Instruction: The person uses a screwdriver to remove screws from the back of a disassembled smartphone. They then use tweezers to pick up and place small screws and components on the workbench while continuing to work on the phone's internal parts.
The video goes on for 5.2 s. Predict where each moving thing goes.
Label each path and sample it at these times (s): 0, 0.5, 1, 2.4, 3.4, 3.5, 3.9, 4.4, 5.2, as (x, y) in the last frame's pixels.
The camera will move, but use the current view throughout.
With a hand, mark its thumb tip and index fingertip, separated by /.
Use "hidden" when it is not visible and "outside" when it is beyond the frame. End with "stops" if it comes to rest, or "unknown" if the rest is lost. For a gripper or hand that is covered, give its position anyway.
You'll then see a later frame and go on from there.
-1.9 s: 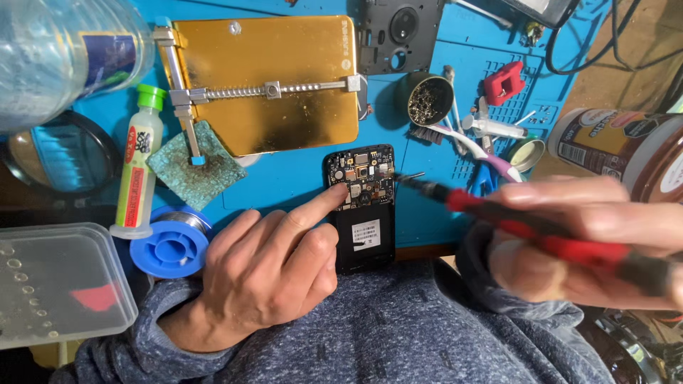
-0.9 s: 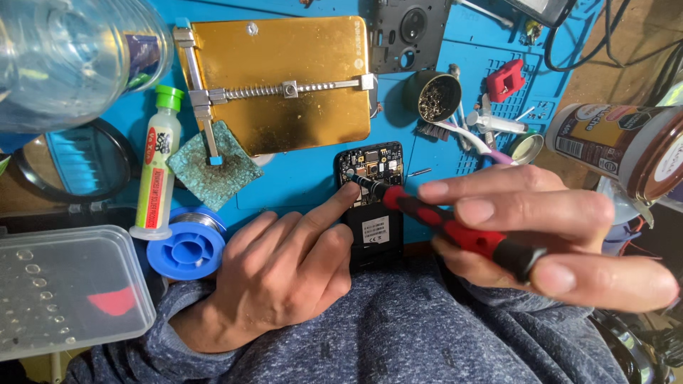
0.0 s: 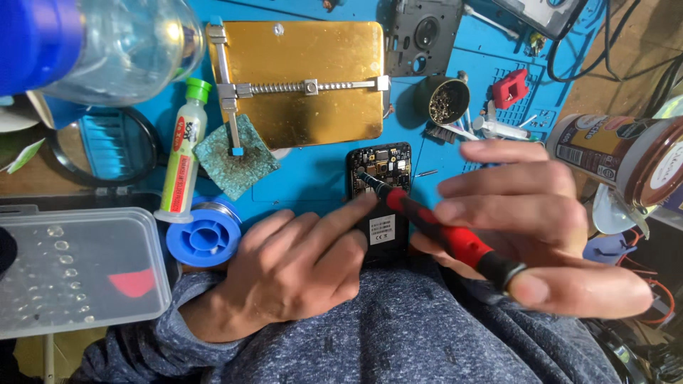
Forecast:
red and black screwdriver: (443, 233) (443, 244) (457, 250) (450, 235) (454, 251) (456, 244) (461, 258) (454, 247) (467, 246)
flat black pry tool: hidden (374, 310) hidden hidden hidden hidden hidden hidden (382, 295)
left hand: (357, 247)/(349, 248) (358, 300)/(356, 292) (376, 305)/(374, 295) (386, 276)/(381, 275) (386, 266)/(382, 273) (387, 266)/(383, 273) (387, 265)/(382, 272) (386, 263)/(379, 272) (364, 291)/(373, 274)
right hand: (489, 283)/(516, 287) (492, 280)/(516, 286) (433, 255)/(508, 280) (420, 246)/(520, 283) (446, 265)/(515, 302) (432, 253)/(534, 296) (439, 263)/(520, 312) (433, 270)/(527, 294) (439, 257)/(527, 291)

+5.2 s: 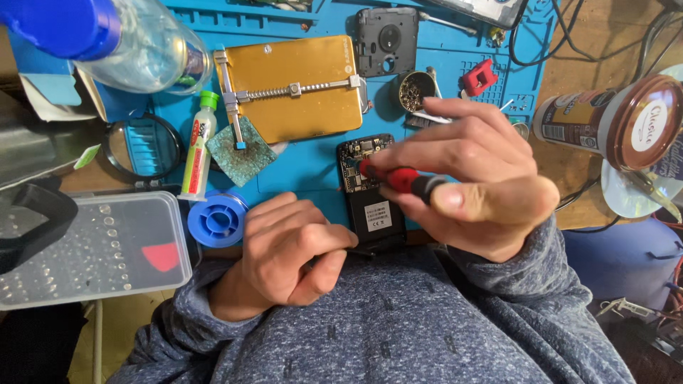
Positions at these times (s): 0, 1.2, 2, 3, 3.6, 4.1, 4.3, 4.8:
red and black screwdriver: (400, 178) (493, 196) (456, 194) (393, 164) (391, 139) (374, 113) (368, 109) (367, 112)
gold circuit board holder: (290, 90) (290, 90) (290, 90) (292, 95) (293, 85) (295, 78) (294, 72) (290, 71)
metal cup of brass wool: (415, 92) (415, 92) (415, 92) (415, 92) (425, 78) (434, 39) (434, 34) (438, 29)
left hand: (342, 246)/(354, 238) (380, 270)/(361, 248) (375, 250)/(365, 236) (382, 249)/(371, 246) (345, 197)/(358, 186) (343, 200)/(355, 191) (346, 198)/(354, 192) (344, 194)/(352, 192)
right hand: (392, 200)/(435, 194) (452, 187)/(464, 162) (439, 195)/(441, 184) (389, 163)/(367, 123) (387, 135)/(367, 87) (355, 128)/(356, 54) (349, 124)/(380, 78) (357, 116)/(393, 94)

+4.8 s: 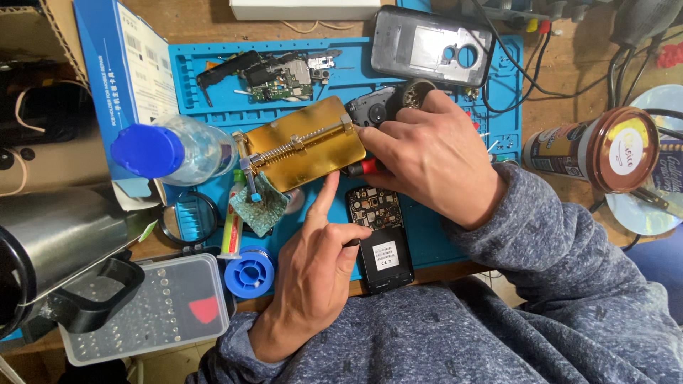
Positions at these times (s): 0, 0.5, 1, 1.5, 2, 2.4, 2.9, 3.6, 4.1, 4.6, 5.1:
red and black screwdriver: (368, 166) (367, 162) (379, 185) (451, 202) (510, 170) (527, 194) (463, 305) (440, 316) (433, 298) (432, 293) (435, 291)
gold circuit board holder: (301, 145) (300, 143) (299, 142) (302, 145) (310, 151) (310, 158) stops
Motorola phone battery: hidden hidden hidden (384, 183) (431, 190) (430, 201) (400, 265) (387, 261) stops
flat black pry tool: hidden hidden hidden hidden hidden hidden (376, 317) (377, 304) (380, 304) hidden hidden
worn green sponge: (258, 206) (256, 204) (248, 199) (259, 205) (275, 210) stops
left hand: (354, 239)/(361, 237) (349, 240)/(360, 237) (348, 241)/(358, 236) (344, 243)/(357, 241) (351, 251)/(359, 249) (365, 283)/(372, 278) (407, 322)/(381, 294) (394, 295)/(376, 285) (386, 286)/(364, 291) (393, 280)/(370, 265) (393, 281)/(376, 249)
right hand: (361, 170)/(387, 151) (352, 178)/(386, 145) (362, 149)/(381, 156) (417, 157)/(406, 170) (472, 171)/(470, 179) (480, 195)/(478, 193) (437, 280)/(426, 268) (408, 286)/(406, 279) (398, 286)/(400, 266) (399, 288)/(400, 254) (406, 285)/(407, 255)

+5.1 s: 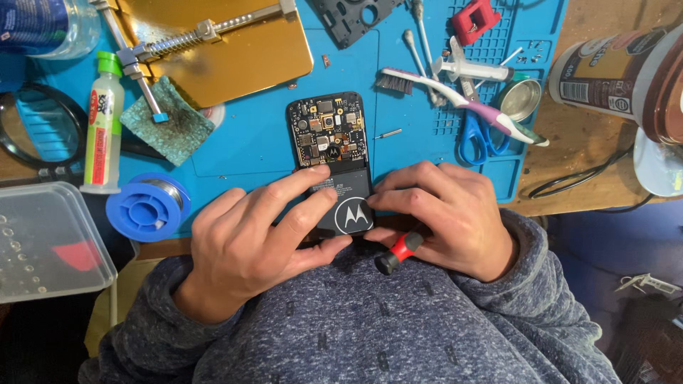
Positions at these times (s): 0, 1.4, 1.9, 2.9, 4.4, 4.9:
red and black screwdriver: (402, 247) (396, 240) (403, 251) (395, 244) (385, 226) (386, 223)
left hand: (353, 231)/(334, 190) (353, 242)/(330, 203) (352, 233)/(331, 198) (344, 233)/(340, 191) (331, 205)/(334, 169) (325, 203)/(335, 173)
right hand: (369, 238)/(375, 201) (370, 250)/(368, 195) (368, 237)/(373, 213) (363, 246)/(367, 190) (356, 222)/(363, 174) (358, 218)/(365, 170)

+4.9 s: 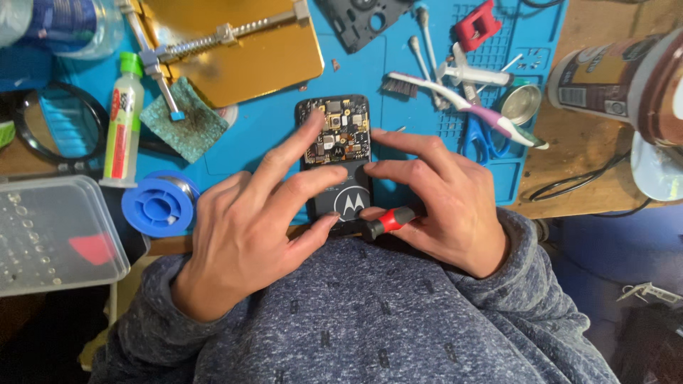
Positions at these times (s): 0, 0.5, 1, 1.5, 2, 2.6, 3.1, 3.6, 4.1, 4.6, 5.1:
red and black screwdriver: (391, 221) (476, 229) (386, 93) (363, 50) (464, 127) (441, 156) (454, 118) (443, 86) (439, 98) (511, 59) (464, 107)
opened black smartphone: (335, 165) (339, 165) (339, 165) (339, 165) (342, 170) (343, 170) (342, 169) (341, 170) (347, 176) (364, 174) (380, 185)
Motorola phone battery: (343, 194) (347, 193) (347, 193) (347, 193) (347, 194) (348, 193) (348, 193) (346, 192) (350, 202) (364, 199) (376, 212)
black plastic motherboard cover: (363, 18) (363, 18) outside outside (413, 84) (387, 163) (393, 145) (378, 130) (371, 150) (425, 93) (407, 158)
flat black pry tool: hidden (337, 210) (318, 173) (300, 138) (283, 105) (279, 120) stops
left hand: (332, 202)/(342, 172) (332, 199)/(337, 196) (339, 226)/(315, 224) (310, 207)/(331, 183) (310, 151)/(307, 98) (365, 233)/(328, 150) (358, 240)/(329, 157) (359, 240)/(329, 157) (353, 233)/(333, 174) (335, 191)/(306, 101) (351, 200)/(328, 104)
right hand: (364, 216)/(371, 169) (443, 210)/(427, 166) (423, 82)/outside (409, 42)/outside (425, 108)/(470, 91) (419, 168)/(431, 162) (425, 140)/(437, 138) (412, 111)/(423, 116) (404, 127)/(412, 123) (455, 85)/(462, 74) (400, 115)/(405, 108)

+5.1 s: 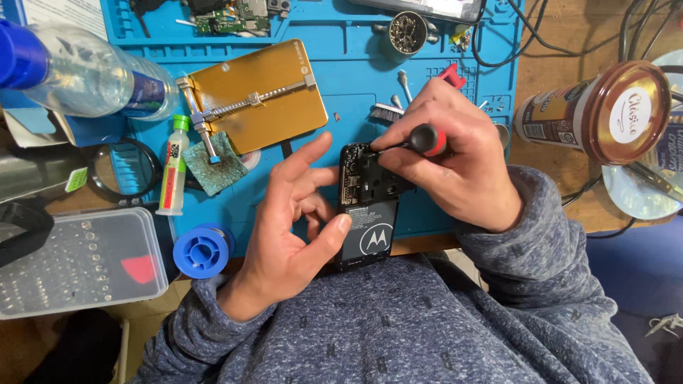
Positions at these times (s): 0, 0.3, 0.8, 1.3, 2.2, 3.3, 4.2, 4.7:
red and black screwdriver: (429, 140) (449, 131) (437, 153) (433, 153) (422, 159) (440, 242) (407, 205) (412, 185)
opened black smartphone: (368, 205) (372, 201) (372, 207) (373, 210) (371, 213) (368, 223) (351, 202) (348, 206)
Motorola phone battery: (368, 230) (372, 227) (371, 232) (371, 236) (370, 239) hidden (355, 228) (356, 238)
black plastic motherboard cover: (382, 176) (382, 172) (377, 175) (380, 179) (375, 187) (368, 227) (353, 184) (340, 173)
left hand: (345, 218)/(324, 142) (350, 220)/(330, 146) (346, 220)/(330, 145) (349, 223)/(332, 147) (352, 224)/(336, 150) (347, 238)/(348, 213) (329, 208)/(313, 210) (325, 202)/(298, 135)
right hand: (381, 148)/(383, 143) (394, 144)/(398, 151) (389, 154)/(386, 150) (384, 146)/(384, 152) (368, 161)/(388, 144) (399, 229)/(376, 203) (371, 204)/(378, 197) (374, 194)/(405, 192)

